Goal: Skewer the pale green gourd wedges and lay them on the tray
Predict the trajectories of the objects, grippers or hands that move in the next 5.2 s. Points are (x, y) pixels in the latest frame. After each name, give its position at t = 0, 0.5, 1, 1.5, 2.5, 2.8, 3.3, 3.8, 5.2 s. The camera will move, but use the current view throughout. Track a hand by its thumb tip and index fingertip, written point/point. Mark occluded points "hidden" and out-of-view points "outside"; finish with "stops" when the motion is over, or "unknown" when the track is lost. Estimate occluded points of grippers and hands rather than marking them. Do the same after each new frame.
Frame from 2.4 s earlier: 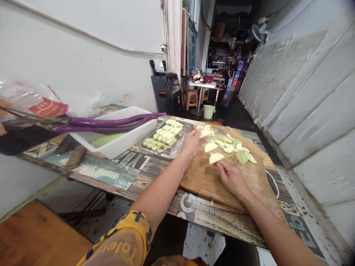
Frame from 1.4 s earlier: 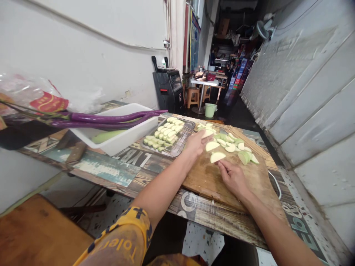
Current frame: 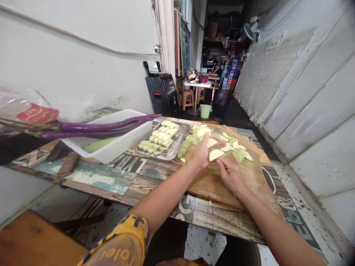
bamboo skewer with gourd wedges: (215, 150) (216, 150) (211, 153) (211, 153) (226, 145) (225, 146) (212, 151) (210, 152) (207, 157)
pale green gourd wedge: (204, 132) (205, 131) (199, 134) (199, 135) (218, 132) (218, 132) (207, 139) (202, 141) (189, 136)
left hand: (207, 131)/(218, 139) (209, 133)/(220, 142) (188, 125)/(205, 128) (192, 130)/(205, 131) (214, 133)/(214, 129) (216, 134)/(218, 131) (203, 127)/(212, 134) (192, 131)/(204, 135) (178, 132)/(193, 129)
right hand: (218, 162)/(214, 164) (218, 161)/(215, 165) (216, 164)/(210, 163) (217, 164)/(211, 164) (232, 155)/(228, 159) (230, 155)/(227, 159) (217, 163)/(212, 163) (215, 164)/(210, 165) (214, 169)/(210, 170)

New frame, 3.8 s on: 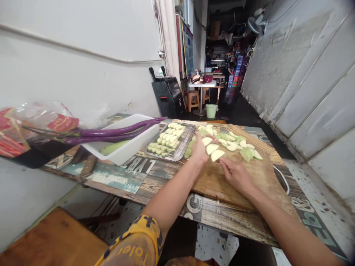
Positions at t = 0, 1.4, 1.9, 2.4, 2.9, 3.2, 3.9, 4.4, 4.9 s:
pale green gourd wedge: (207, 141) (194, 137) (193, 136) (194, 137) (197, 136) (194, 136) (194, 136) (197, 136) (202, 134)
left hand: (196, 132)/(208, 136) (183, 133)/(197, 130) (182, 133)/(197, 130) (183, 131)/(198, 130) (190, 131)/(200, 131) (187, 130)/(197, 130) (186, 131)/(197, 129) (191, 130)/(202, 131) (199, 129)/(202, 130)

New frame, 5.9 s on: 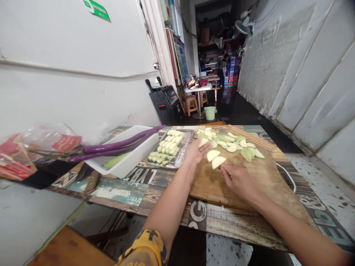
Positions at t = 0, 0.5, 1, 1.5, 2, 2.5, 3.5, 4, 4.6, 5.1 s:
bamboo skewer with gourd wedges: (216, 158) (216, 159) (218, 157) (227, 146) (238, 142) (234, 146) (238, 142) (224, 149) (217, 154) (217, 155)
pale green gourd wedge: (204, 142) (208, 144) (210, 145) (219, 134) (231, 128) (231, 138) (232, 129) (217, 139) (209, 146) (208, 147)
left hand: (202, 138)/(202, 139) (204, 139)/(205, 140) (209, 141)/(211, 142) (199, 136)/(207, 137) (223, 164)/(216, 160) unknown
right hand: (223, 170)/(220, 173) (223, 170)/(222, 175) (223, 167)/(221, 171) (233, 155)/(227, 159) (244, 154)/(242, 158) (238, 151)/(233, 154) (239, 153)/(233, 154) (230, 160)/(225, 162) (225, 166)/(221, 168) (225, 167)/(221, 170)

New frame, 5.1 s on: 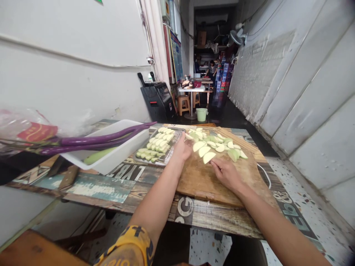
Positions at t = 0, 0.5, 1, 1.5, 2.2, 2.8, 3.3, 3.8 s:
left hand: (185, 132)/(189, 134) (192, 138)/(191, 132) (190, 135)/(189, 134) (191, 136)/(190, 136) (192, 137)/(191, 137) (193, 136)/(194, 137) (196, 138)/(198, 138) (198, 139)/(200, 138)

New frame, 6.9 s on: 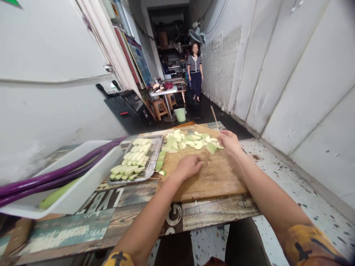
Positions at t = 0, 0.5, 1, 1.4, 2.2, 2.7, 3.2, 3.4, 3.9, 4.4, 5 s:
thin bamboo skewer: (217, 126) (224, 125) (208, 145) (192, 164) (195, 166) (196, 166) (198, 166) (198, 165) (197, 168) (200, 170) (197, 167)
pale green gourd wedge: hidden (212, 147) (193, 140) (174, 143) (170, 141) (172, 141) (173, 142) (175, 142) (177, 146) (180, 145) (182, 146)
left hand: (203, 162)/(201, 161) (217, 153)/(208, 148) (205, 147)/(196, 144) (169, 143)/(176, 142) (164, 142)/(170, 140) (165, 142)/(170, 140) (168, 142)/(172, 140) (170, 142)/(174, 139) (174, 144)/(176, 144) (178, 145)/(178, 145) (180, 145)/(181, 145)

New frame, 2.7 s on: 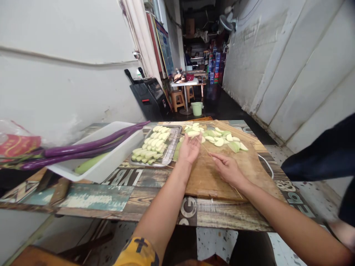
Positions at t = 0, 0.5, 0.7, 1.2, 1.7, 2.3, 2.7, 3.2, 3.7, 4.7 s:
thin bamboo skewer: (217, 164) (220, 164) (220, 164) (219, 167) (222, 169) (218, 165) (219, 168) (220, 169) (221, 166) (225, 172)
pale green gourd wedge: (194, 134) (195, 134) (197, 135) (198, 139) (201, 139) (204, 140) (203, 142) (204, 142) stops
left hand: (187, 133)/(192, 132) (190, 134)/(195, 132) (192, 134)/(196, 132) (195, 137)/(197, 137) (199, 139)/(200, 138) (202, 139)/(203, 139) (199, 138)/(201, 138) (200, 138)/(203, 139) (202, 139)/(202, 140) (203, 140)/(204, 140)
right hand: (213, 158)/(208, 153) (213, 158)/(208, 154) (213, 157)/(208, 156) (211, 160)/(208, 161) (212, 158)/(210, 161) (214, 159)/(210, 160) (211, 160)/(208, 160) (212, 156)/(209, 159) stops

